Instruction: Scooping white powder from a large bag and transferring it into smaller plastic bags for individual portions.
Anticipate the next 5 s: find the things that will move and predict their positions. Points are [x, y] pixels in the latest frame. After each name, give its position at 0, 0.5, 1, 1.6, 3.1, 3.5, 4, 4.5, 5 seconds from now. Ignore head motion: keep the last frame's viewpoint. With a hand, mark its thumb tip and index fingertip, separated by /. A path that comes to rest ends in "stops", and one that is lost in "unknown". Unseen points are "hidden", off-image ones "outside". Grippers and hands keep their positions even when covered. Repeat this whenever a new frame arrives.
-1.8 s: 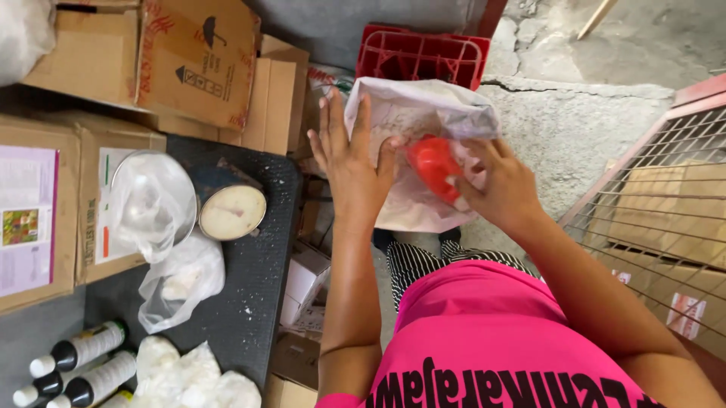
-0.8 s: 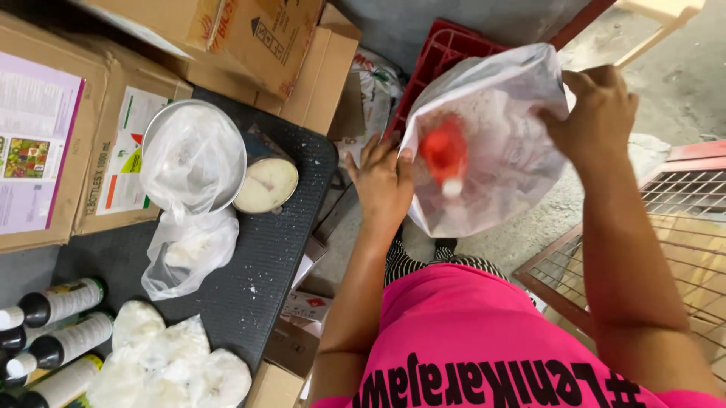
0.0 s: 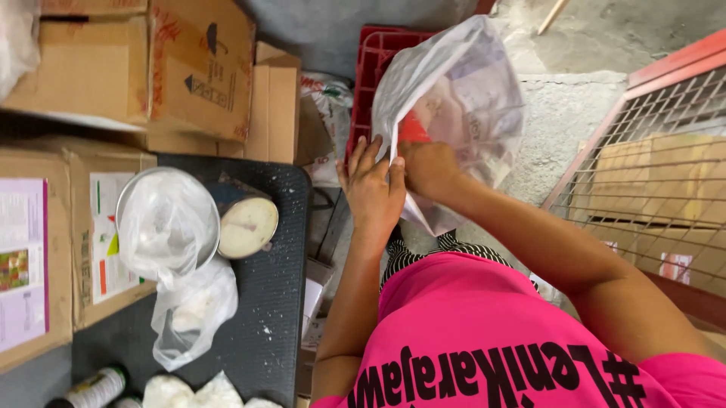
red plastic scoop: [413, 131] [452, 156] [557, 114] [496, 104] [525, 102] [557, 73] [518, 101] [519, 100] [522, 108]
large white sack of powder: [451, 119] [460, 123] [462, 129] [450, 129] [437, 132] [439, 132] [436, 129] stops
left hand: [399, 162]/[394, 161] [407, 161]/[397, 162] [412, 130]/[389, 107] [395, 127]/[387, 114] [393, 126]/[385, 115] [393, 129]/[384, 116] [393, 132]/[378, 116] [450, 168]/[438, 148] [460, 211]/[455, 211]
right hand: [406, 167]/[412, 151] [472, 161]/[473, 154] [572, 144]/[570, 146] [531, 136]/[528, 131] [542, 122]/[539, 124] [566, 99]/[583, 95] [543, 104]/[544, 106] [544, 94]/[544, 100] [535, 101]/[524, 93]

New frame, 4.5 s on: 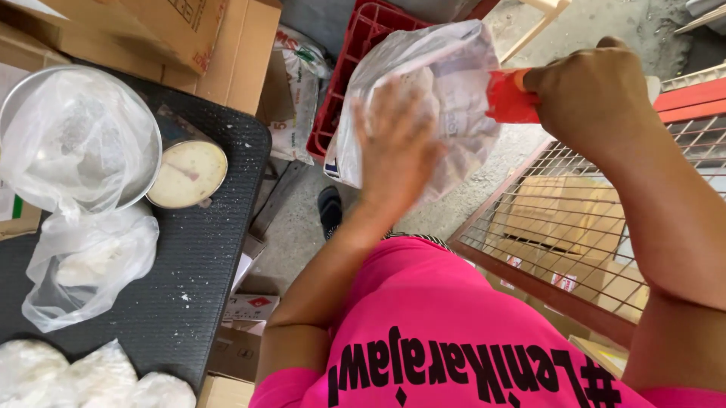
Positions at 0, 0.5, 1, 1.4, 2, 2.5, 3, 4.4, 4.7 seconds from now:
red plastic scoop: [514, 97] [513, 107] [478, 130] [461, 151] [433, 105] [417, 95] [446, 100] [151, 162] [82, 171]
large white sack of powder: [431, 102] [421, 111] [411, 113] [416, 100] [433, 114] [437, 118] [441, 110] [402, 126] [402, 126]
small clear plastic bag: [77, 142] [77, 142] [77, 142] [77, 142] [77, 142] [77, 142] [77, 142] [77, 142] [11, 221]
left hand: [437, 152]/[429, 128] [436, 199]/[430, 199] [441, 206]/[438, 212] [448, 203]/[443, 207] [406, 114]/[398, 86] [389, 105]/[390, 80] [398, 106]/[393, 75] [102, 222]/[76, 213] [91, 221]/[59, 214]
right hand: [543, 94]/[540, 101] [530, 101]/[519, 92] [483, 112]/[482, 100] [473, 131]/[468, 123] [449, 119]/[450, 112] [427, 106]/[435, 99] [468, 114]/[479, 106] [174, 156]/[184, 138] [96, 169]/[82, 149]

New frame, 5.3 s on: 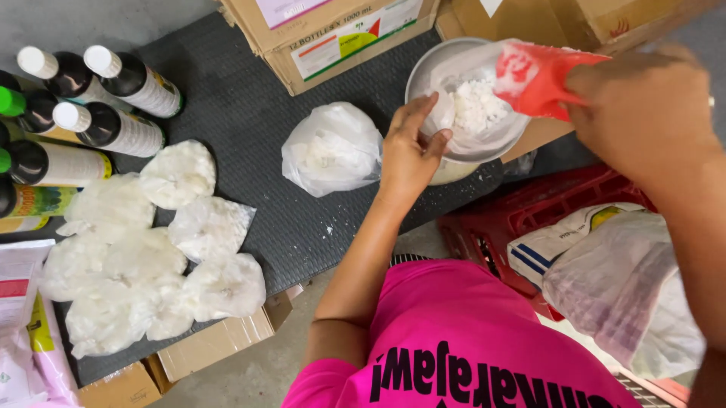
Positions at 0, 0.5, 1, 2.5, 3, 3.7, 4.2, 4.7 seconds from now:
red plastic scoop: [544, 82] [657, 164] outside [691, 318] [652, 298] [668, 284] [678, 281] [720, 272]
large white sack of powder: [618, 286] [618, 286] [618, 286] [683, 274] [697, 285] [701, 290] [703, 293] [715, 289]
small clear plastic bag: [474, 100] [462, 73] stops
left hand: [447, 133]/[435, 95] [417, 212]/[393, 185] outside outside/[712, 315] outside/[725, 326] outside/[725, 328] outside outside
right hand: [578, 106]/[586, 100] [686, 207]/[706, 207] outside [702, 334]/[707, 323] [667, 291]/[654, 293] [659, 290]/[653, 286] [676, 289]/[673, 283] [721, 280]/[715, 273]

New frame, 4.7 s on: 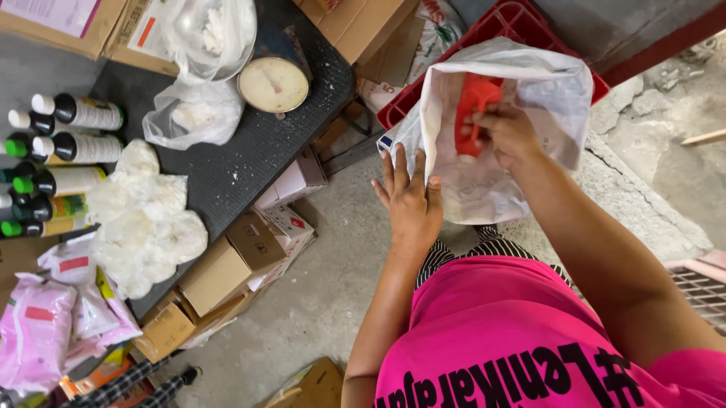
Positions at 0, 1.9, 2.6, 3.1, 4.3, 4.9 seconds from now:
red plastic scoop: [476, 110] [254, 61] [154, 42] [147, 41] [347, 67] [445, 86]
large white sack of powder: [499, 127] [444, 133] stops
small clear plastic bag: [211, 34] [211, 34] [211, 51] [204, 61] [202, 46] [202, 46]
left hand: [436, 178]/[421, 154] [153, 181]/[130, 165] [184, 102]/[169, 82] [151, 90]/[132, 76] [218, 218]/[171, 194] [291, 217]/[248, 185]
right hand: [477, 117]/[476, 112] [250, 39]/[267, 26] [160, 44]/[151, 16] [161, 31]/[157, 26] [358, 88]/[369, 66] unknown

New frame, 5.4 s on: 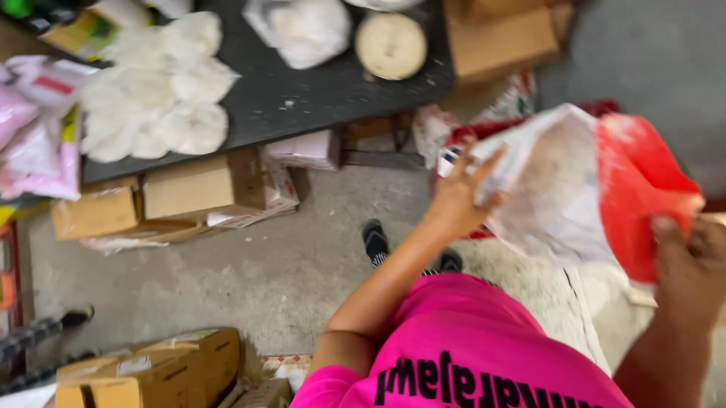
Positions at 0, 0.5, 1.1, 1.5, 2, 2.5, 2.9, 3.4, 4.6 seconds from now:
red plastic scoop: [641, 193] [573, 212] [580, 189] [569, 178] [560, 168] [599, 199] [669, 214] [634, 107] outside
large white sack of powder: [544, 187] [555, 193] [567, 202] [567, 203] [573, 176] [578, 169] [564, 181] [540, 187] [540, 187]
small clear plastic bag: [386, 3] [386, 3] [386, 3] [386, 3] [386, 3] [386, 3] [386, 3] [386, 3] outside
left hand: [503, 198]/[501, 147] [519, 207]/[514, 180] [545, 218]/[547, 187] [540, 212]/[536, 181] [550, 200]/[538, 168] [540, 170]/[526, 143] [539, 165]/[532, 132] [434, 85]/[425, 41] outside
right hand: [660, 234]/[665, 237] [582, 228]/[598, 224] [591, 207]/[594, 202] [574, 190]/[586, 183] [559, 178]/[572, 167] [613, 216]/[631, 211] [699, 233]/[701, 234] [672, 129]/[691, 135] outside

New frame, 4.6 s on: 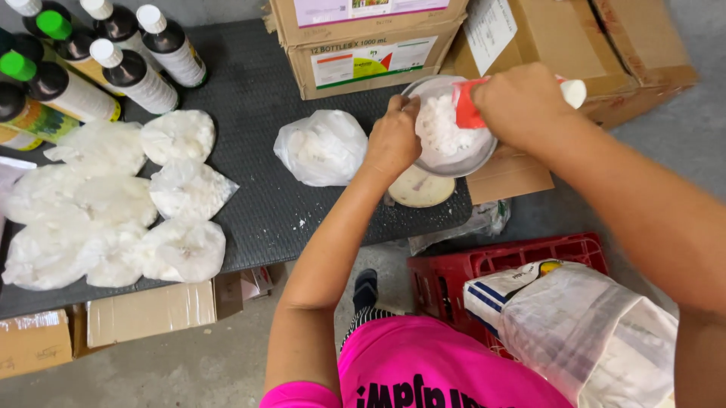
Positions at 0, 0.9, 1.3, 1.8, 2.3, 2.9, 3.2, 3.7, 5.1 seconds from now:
red plastic scoop: [472, 103] [629, 239] outside outside outside outside outside [627, 399] [617, 370]
large white sack of powder: [584, 334] [584, 334] [584, 334] [584, 334] [584, 334] [632, 370] [611, 370] [576, 386] [625, 390]
small clear plastic bag: [449, 127] [460, 116] stops
left hand: [409, 137]/[415, 99] [480, 299]/[469, 256] outside outside outside outside outside outside [702, 352]/[705, 330]
right hand: [495, 106]/[496, 107] [649, 279]/[653, 284] outside outside outside outside outside [632, 396]/[617, 385] [620, 391]/[617, 391]

